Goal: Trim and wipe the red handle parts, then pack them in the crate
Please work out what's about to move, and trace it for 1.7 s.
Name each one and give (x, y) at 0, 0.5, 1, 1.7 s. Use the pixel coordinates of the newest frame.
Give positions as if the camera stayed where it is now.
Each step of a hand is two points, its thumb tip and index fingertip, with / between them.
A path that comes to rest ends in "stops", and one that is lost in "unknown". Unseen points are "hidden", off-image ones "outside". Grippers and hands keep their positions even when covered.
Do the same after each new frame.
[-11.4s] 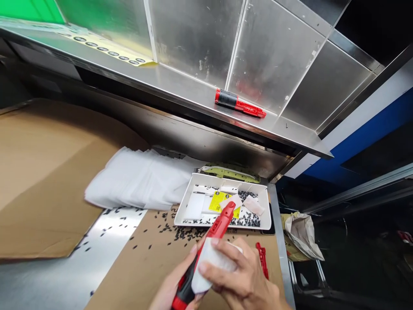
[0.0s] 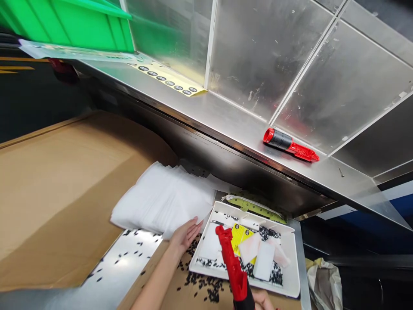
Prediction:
red handle part with black grip: hidden hidden (232, 276) outside
white foam sleeve bag: hidden (199, 221) (218, 239) outside
left hand: (197, 215)/(199, 217) (201, 222)/(201, 229) (214, 265)/(218, 246) outside

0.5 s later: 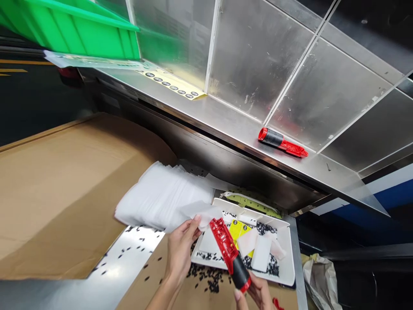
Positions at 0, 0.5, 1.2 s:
red handle part with black grip: hidden (230, 262) (207, 309)
white foam sleeve bag: (200, 214) (218, 228) (191, 290)
left hand: (202, 214)/(202, 221) (215, 248)/(218, 235) outside/(221, 309)

